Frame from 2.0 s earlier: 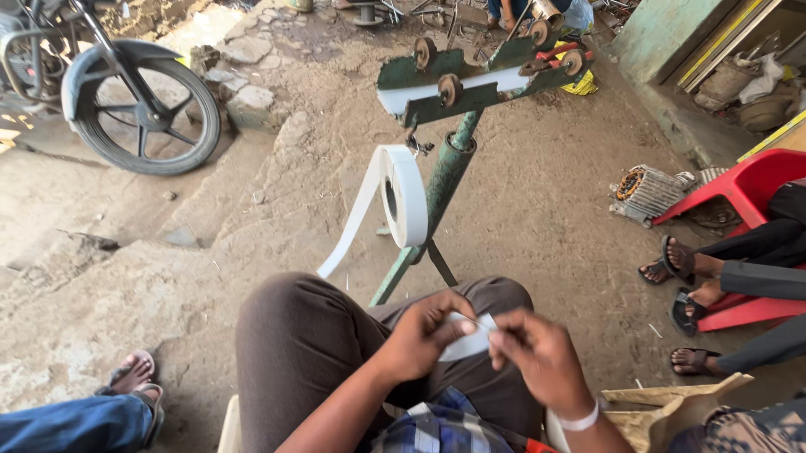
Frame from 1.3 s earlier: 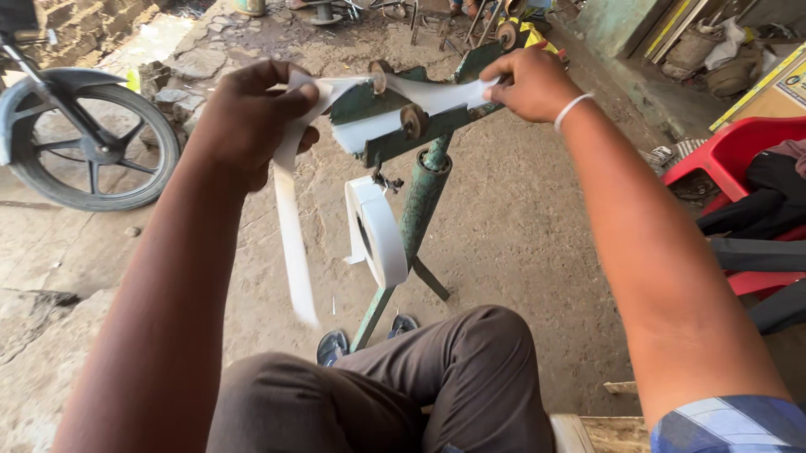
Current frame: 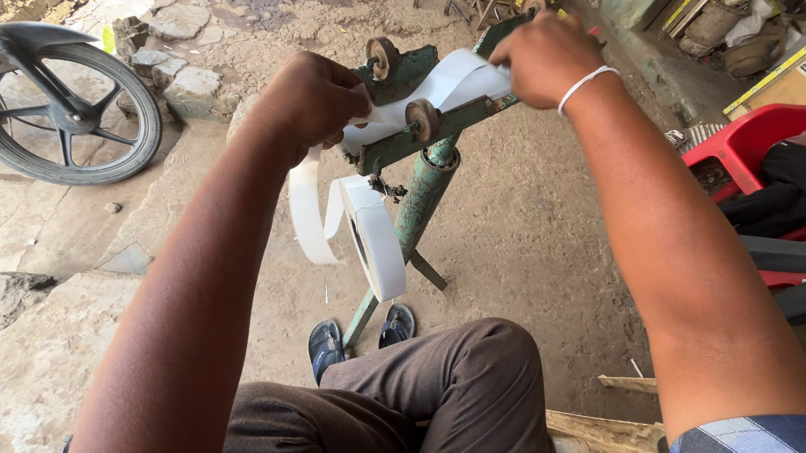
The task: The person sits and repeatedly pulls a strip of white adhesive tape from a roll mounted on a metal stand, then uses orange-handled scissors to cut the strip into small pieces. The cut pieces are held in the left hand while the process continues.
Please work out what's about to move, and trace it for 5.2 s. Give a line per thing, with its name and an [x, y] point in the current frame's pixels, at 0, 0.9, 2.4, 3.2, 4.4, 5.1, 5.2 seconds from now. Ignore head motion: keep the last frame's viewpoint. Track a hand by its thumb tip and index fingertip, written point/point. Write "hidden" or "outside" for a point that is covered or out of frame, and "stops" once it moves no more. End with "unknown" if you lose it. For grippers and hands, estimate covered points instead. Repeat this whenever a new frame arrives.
white tape strip: [305, 204] [275, 208] [365, 342] [412, 449] [415, 396] [404, 386] [403, 389]
white tape strip: [435, 91] [412, 109] [386, 132] stops
red-handled pliers: hidden [560, 26] [564, 106] stops
left hand: [366, 103]/[371, 106] [331, 103]/[330, 96] [378, 296]/[381, 295] [403, 434]/[410, 427] [417, 381]/[430, 332] [393, 365]/[410, 327] [398, 370]/[410, 334]
right hand: [524, 72]/[495, 62] [527, 92]/[519, 98] [408, 317]/[409, 308] [416, 433]/[411, 422] [423, 404]/[443, 346] [428, 414]/[452, 358] [428, 414]/[453, 361]

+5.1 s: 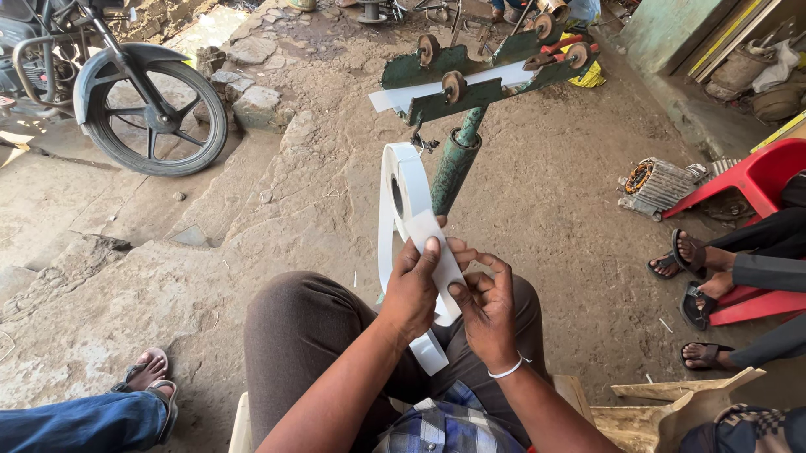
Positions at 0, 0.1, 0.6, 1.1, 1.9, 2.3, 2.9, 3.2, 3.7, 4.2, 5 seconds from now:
orange-handled scissors: [547, 437] [547, 437] [547, 437] [547, 437] [547, 437] [547, 437] [547, 437] [547, 437] [547, 437] [539, 450] [520, 413]
white tape strip: [437, 267] [436, 269] [447, 284] [447, 289] [361, 242] [357, 242] [400, 259] [480, 321] [468, 303] [463, 295] [456, 297]
left hand: [432, 240]/[445, 223] [436, 243]/[445, 226] [456, 249]/[468, 256] [452, 251]/[461, 262] [276, 190]/[289, 182] [252, 194]/[262, 183] [480, 301]/[483, 251] [484, 308]/[489, 280] [455, 293]/[450, 262] stops
right hand: [454, 289]/[474, 258] [454, 289]/[474, 261] [467, 241]/[470, 214] [451, 246]/[450, 223] [456, 298]/[447, 278] [469, 290]/[464, 279] [490, 295]/[486, 287] [486, 295]/[483, 287] [563, 418]/[557, 406] outside/[553, 447] [544, 447]/[521, 445]

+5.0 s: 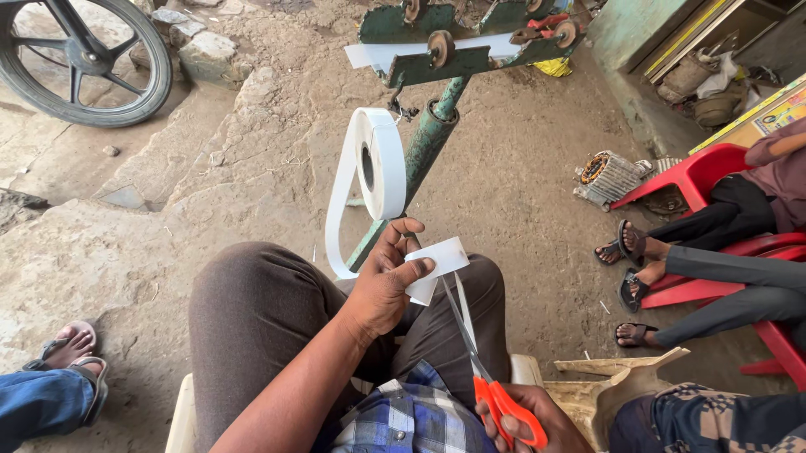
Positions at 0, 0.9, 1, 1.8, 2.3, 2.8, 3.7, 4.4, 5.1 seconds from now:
orange-handled scissors: [485, 381] [467, 353] [467, 353] [468, 349] [498, 376] [496, 395] [501, 407] hidden hidden
white tape strip: [431, 267] [436, 276] [436, 276] [446, 287] [433, 275] [446, 284] [410, 278] [287, 152] [328, 119]
white tape strip: hidden hidden hidden hidden [447, 263] [465, 275] [431, 258] [433, 31] [437, 41]
left hand: [430, 266]/[421, 230] [438, 275]/[426, 234] [439, 275]/[426, 234] [447, 289]/[436, 244] [442, 267]/[435, 236] [453, 271]/[448, 267] [424, 254]/[418, 250] [314, 45]/[315, 50] [375, 21]/[370, 17]
right hand: [505, 413]/[481, 411] [479, 376]/[460, 374] [478, 377]/[460, 374] [477, 374]/[460, 373] [505, 414]/[495, 398] [527, 432]/[519, 403] [453, 256]/[454, 217] [536, 25]/[538, 18] [518, 34]/[522, 35]

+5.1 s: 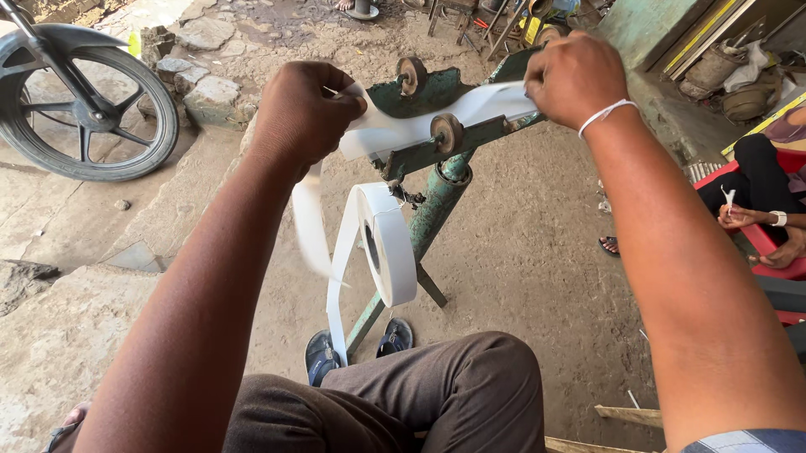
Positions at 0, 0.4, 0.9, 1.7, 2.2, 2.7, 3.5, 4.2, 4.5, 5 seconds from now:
white tape strip: [310, 220] [290, 252] [299, 238] [287, 244] [271, 301] [278, 191] [402, 426] [185, 201] [513, 349] [420, 384]
red-handled pliers: hidden hidden [571, 61] [565, 76] [561, 85] stops
left hand: [358, 104]/[352, 98] [374, 105]/[371, 95] [361, 104]/[356, 97] [324, 114]/[321, 107] [288, 164]/[284, 151] [282, 185]/[283, 173] [317, 368]/[325, 342] [279, 319]/[308, 315] [475, 415]/[479, 389] [436, 377]/[442, 372]
right hand: [531, 86]/[536, 86] [538, 99]/[525, 90] [530, 105]/[507, 98] [528, 94]/[514, 69] [417, 311]/[406, 303] [345, 256]/[343, 239] [371, 303]/[358, 297] [445, 336]/[441, 318] [528, 336]/[497, 312] [421, 383]/[412, 376]

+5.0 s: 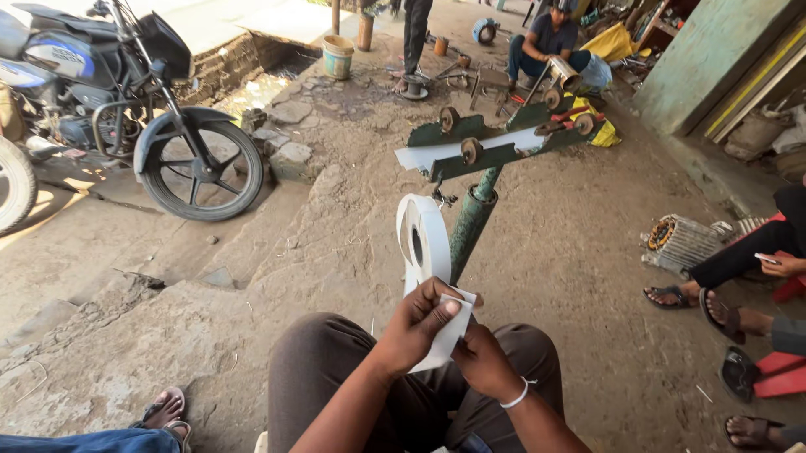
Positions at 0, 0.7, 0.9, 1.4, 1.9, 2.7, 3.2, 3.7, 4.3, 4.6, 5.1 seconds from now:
white tape strip: [443, 330] [433, 314] [430, 322] [432, 320] [402, 305] [359, 288] [386, 299] [464, 344] [437, 314] [430, 308] [436, 317]
left hand: [453, 305]/[458, 306] [437, 298]/[452, 293] [437, 301]/[450, 299] [440, 301]/[452, 305] [381, 274]/[392, 272] [259, 248]/[267, 237] [364, 261]/[298, 231] [473, 346]/[484, 313] [439, 313]/[435, 276] [424, 304]/[419, 272] [429, 318]/[421, 278]
right hand: [445, 342]/[439, 338] [438, 334]/[470, 285] [453, 317]/[475, 275] [435, 303]/[434, 282] [414, 343]/[414, 305] [464, 325]/[458, 315] [472, 321]/[468, 314] [478, 335]/[474, 326] outside outside outside

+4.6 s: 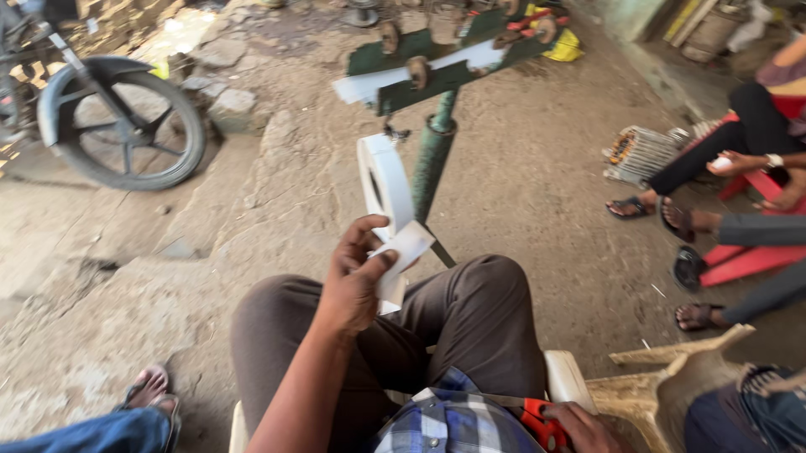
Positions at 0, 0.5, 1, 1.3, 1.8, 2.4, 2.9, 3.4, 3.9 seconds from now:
orange-handled scissors: [535, 416] [506, 383] [464, 350] [463, 349] [464, 351] [466, 349] [461, 351] [463, 349] [528, 409]
white tape strip: [401, 258] [408, 267] [415, 279] [417, 282] [418, 285] [425, 287] [435, 289] [446, 300] [431, 281]
left hand: [394, 255]/[386, 222] [400, 269]/[388, 229] [416, 278]/[397, 230] [418, 280]/[398, 231] [420, 282]/[401, 231] [429, 289]/[413, 237] [426, 291]/[414, 234] [442, 302]/[429, 245] [432, 271]/[411, 226]
right hand: [563, 438]/[546, 408] [525, 403]/[506, 393] [480, 376]/[461, 365] [480, 376]/[462, 365] [480, 378]/[464, 369] [479, 373]/[462, 364] [473, 379]/[457, 367] [477, 380]/[461, 375] [555, 428]/[549, 411]

